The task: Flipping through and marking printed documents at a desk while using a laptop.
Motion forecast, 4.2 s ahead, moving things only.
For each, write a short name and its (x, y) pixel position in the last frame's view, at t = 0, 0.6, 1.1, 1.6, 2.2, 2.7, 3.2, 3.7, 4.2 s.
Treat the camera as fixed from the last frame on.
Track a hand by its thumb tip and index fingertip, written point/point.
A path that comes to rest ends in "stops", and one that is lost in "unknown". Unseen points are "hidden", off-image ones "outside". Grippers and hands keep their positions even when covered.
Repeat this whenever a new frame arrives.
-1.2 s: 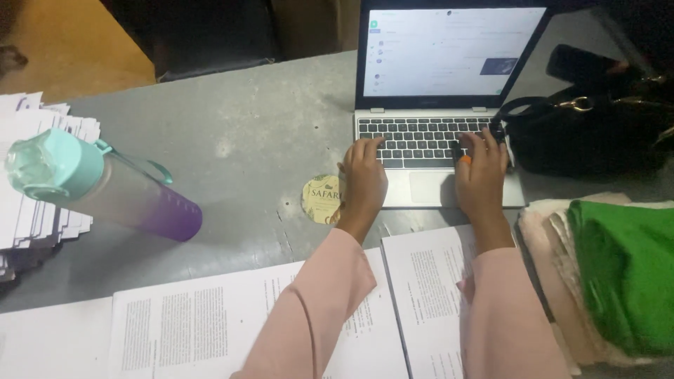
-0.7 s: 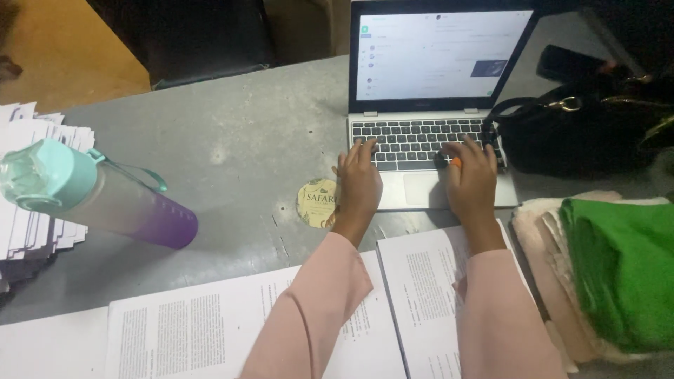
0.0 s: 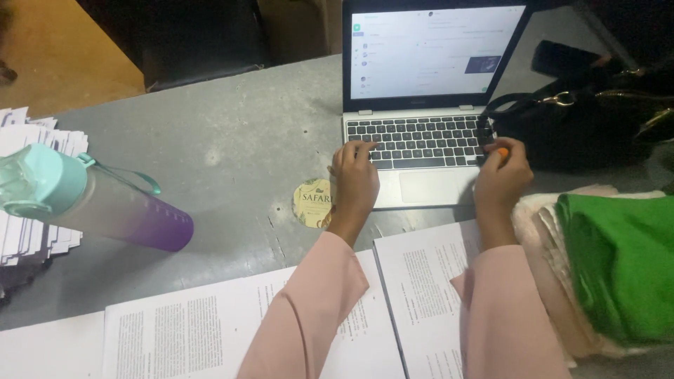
left hand: (365, 165)/(376, 146) (369, 165)/(381, 148) (473, 196)/(477, 170) (473, 178)/(478, 151) (458, 171)/(475, 151) (455, 174)/(479, 150) (548, 333)/(560, 340) outside outside
right hand: (499, 156)/(495, 142) (502, 161)/(494, 152) (502, 163)/(496, 148) (502, 164)/(497, 148) (499, 159)/(497, 144) (491, 160)/(501, 139) (522, 168)/(515, 148) outside outside

